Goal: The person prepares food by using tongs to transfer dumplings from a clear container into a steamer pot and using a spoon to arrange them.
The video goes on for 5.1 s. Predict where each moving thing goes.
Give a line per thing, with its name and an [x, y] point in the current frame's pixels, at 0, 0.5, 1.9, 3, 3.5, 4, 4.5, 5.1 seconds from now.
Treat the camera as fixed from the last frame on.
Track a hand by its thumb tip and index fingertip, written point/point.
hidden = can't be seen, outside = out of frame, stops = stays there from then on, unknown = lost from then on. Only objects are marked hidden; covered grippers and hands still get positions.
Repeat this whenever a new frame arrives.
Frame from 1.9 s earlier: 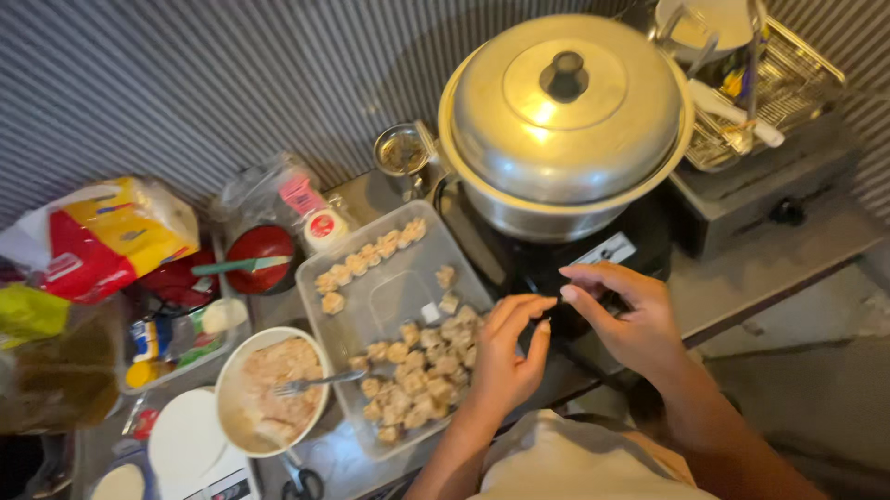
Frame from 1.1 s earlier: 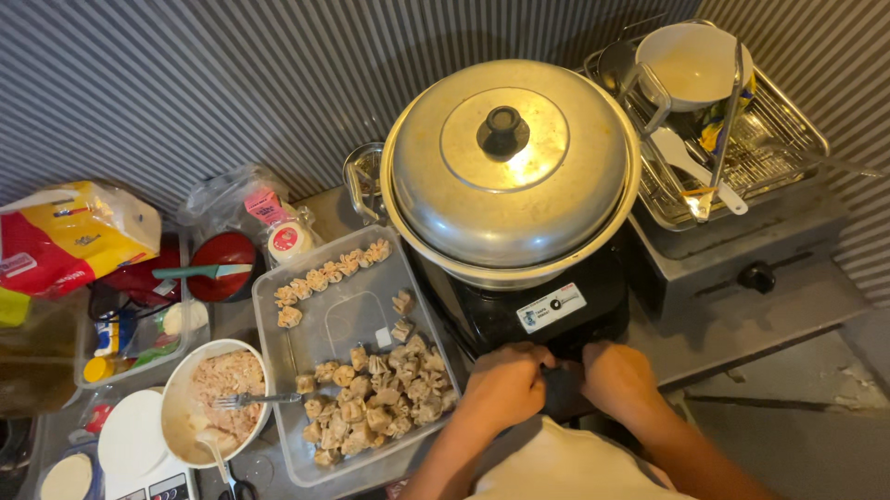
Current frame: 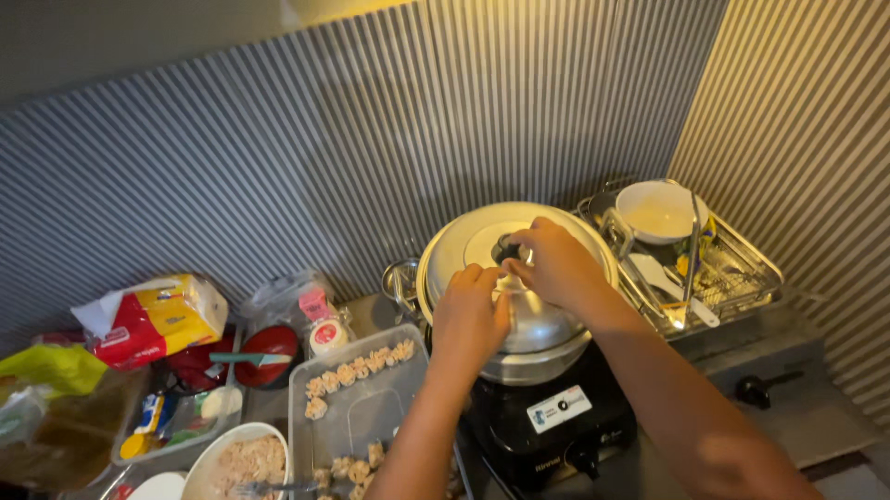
metal steamer lid with black knob: [512, 275] [514, 277] [633, 191] [398, 324] outside outside outside outside
left hand: [505, 297]/[502, 279] [505, 266]/[495, 239] [465, 295]/[488, 253] [311, 429]/[299, 408] outside outside outside outside
right hand: [511, 264]/[512, 243] [515, 255]/[511, 231] [640, 233]/[639, 235] [393, 347]/[390, 332] outside outside outside outside

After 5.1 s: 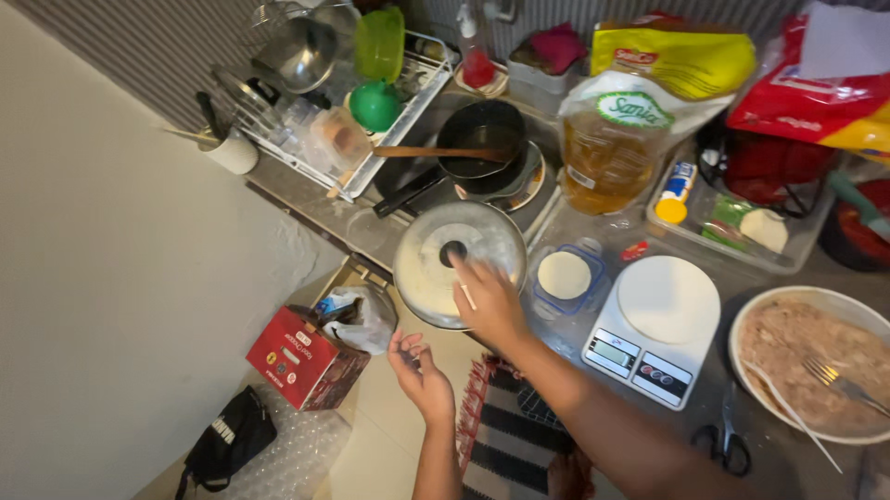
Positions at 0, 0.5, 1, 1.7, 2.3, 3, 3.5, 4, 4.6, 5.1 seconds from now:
left hand: [420, 347]/[401, 332] [720, 460]/[734, 457] outside outside outside unknown
right hand: [457, 283]/[451, 254] outside outside outside unknown

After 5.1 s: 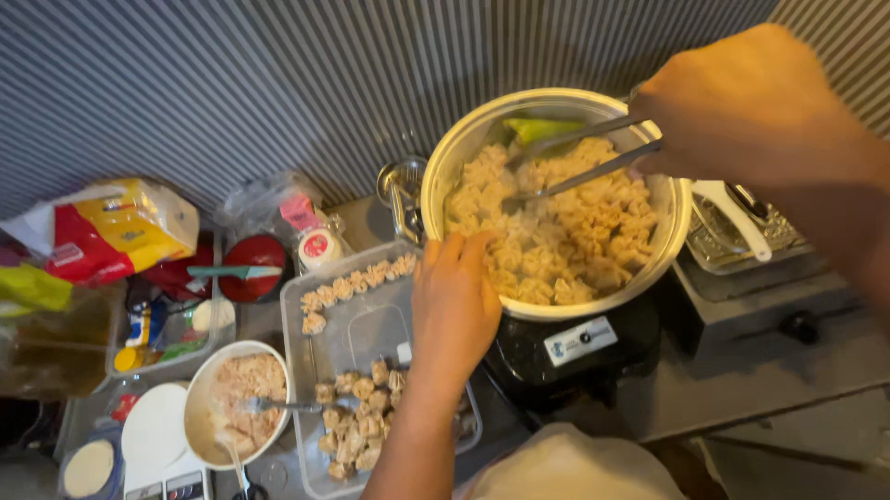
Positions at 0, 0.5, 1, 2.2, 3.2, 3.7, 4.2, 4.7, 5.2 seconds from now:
metal tongs: [584, 160] [583, 155] [594, 141] [437, 360] [636, 293] [622, 190] [598, 186] [621, 178] [612, 182]
steamed dumpling: hidden hidden [520, 178] [326, 350] hidden hidden hidden hidden hidden
left hand: [479, 280]/[494, 236] [484, 258]/[497, 234] [476, 251]/[491, 225] [264, 360]/[258, 337] [290, 362]/[292, 336] [429, 351]/[437, 323] [444, 348]/[450, 320] [434, 342]/[441, 314] [435, 344]/[441, 316]
right hand: [638, 163]/[676, 152] [640, 160]/[661, 124] [635, 145]/[644, 112] [466, 389]/[482, 344] [663, 371]/[710, 317] [655, 235]/[693, 182] [635, 209]/[664, 185] [666, 198]/[680, 167] [654, 207]/[668, 169]

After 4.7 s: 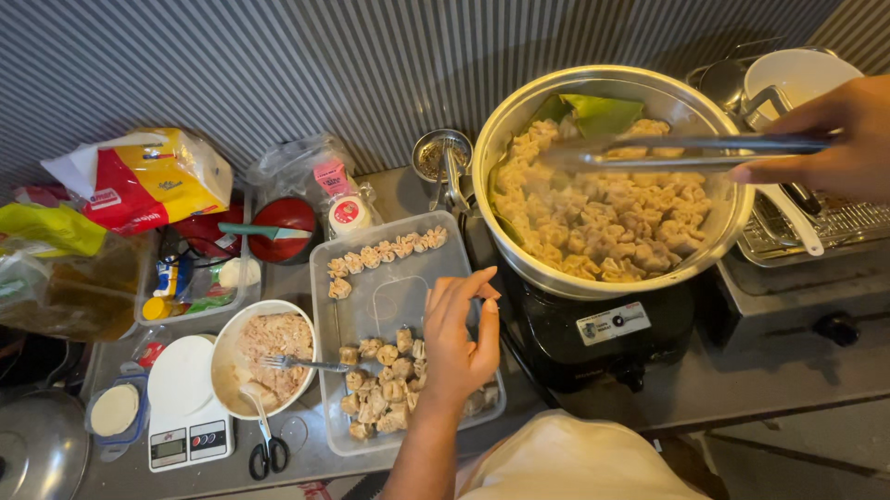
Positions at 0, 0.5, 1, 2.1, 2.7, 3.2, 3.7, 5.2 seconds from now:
metal tongs: [681, 153] [672, 156] [687, 128] [714, 133] [535, 365] [601, 265] [668, 162] [484, 360]
steamed dumpling: hidden hidden hidden [557, 134] [439, 386] hidden hidden hidden
left hand: [488, 300]/[495, 273] [488, 301]/[496, 274] [487, 298]/[496, 273] [469, 293]/[475, 269] [389, 393]/[410, 364] [394, 379]/[417, 351] [488, 353]/[522, 320] [336, 415]/[347, 374]
right hand: [733, 173]/[748, 144] [719, 181]/[735, 145] [738, 144]/[747, 133] [794, 176]/[824, 98] [590, 380]/[583, 342] unknown

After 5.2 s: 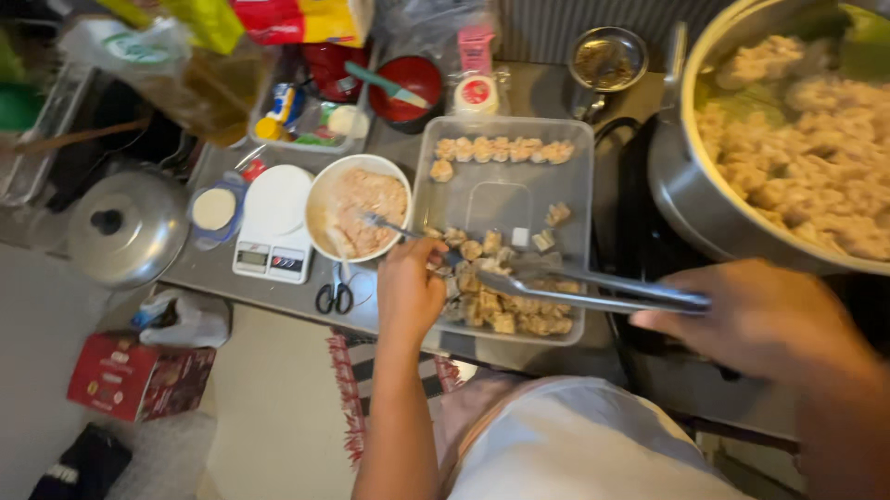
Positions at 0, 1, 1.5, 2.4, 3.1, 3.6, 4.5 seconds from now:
metal tongs: [591, 290] outside outside outside [827, 214] [519, 281] outside
steamed dumpling: hidden hidden [812, 44] [828, 27] [637, 114] [434, 258] hidden
left hand: [425, 285]/[446, 252] [644, 232]/[711, 192] [698, 247]/[769, 217] [686, 224]/[764, 205] [523, 200]/[575, 174] [397, 283]/[415, 251] [633, 230]/[703, 198]
right hand: [644, 322]/[673, 333] outside outside outside outside [570, 317]/[579, 281] outside

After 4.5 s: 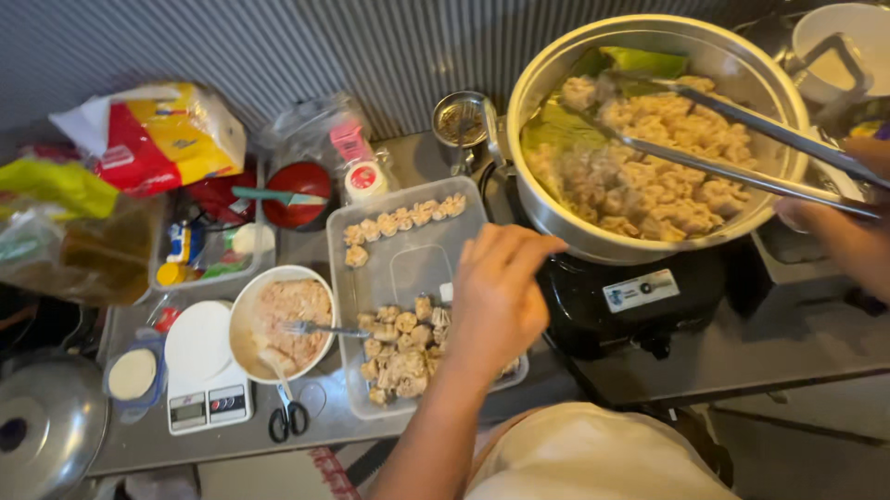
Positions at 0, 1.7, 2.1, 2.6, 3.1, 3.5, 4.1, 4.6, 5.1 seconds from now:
metal tongs: [737, 146] hidden [472, 347] [538, 321] [745, 144] [707, 123] [711, 119] [727, 126] [732, 129]
steamed dumpling: [580, 93] hidden [408, 362] hidden hidden hidden hidden hidden hidden
left hand: [518, 287]/[558, 246] [387, 302]/[418, 264] [349, 382]/[365, 334] [354, 360]/[373, 314] [526, 284]/[569, 242] [542, 273]/[587, 241] [522, 268]/[568, 231] [518, 272]/[563, 233] [514, 269]/[561, 231]

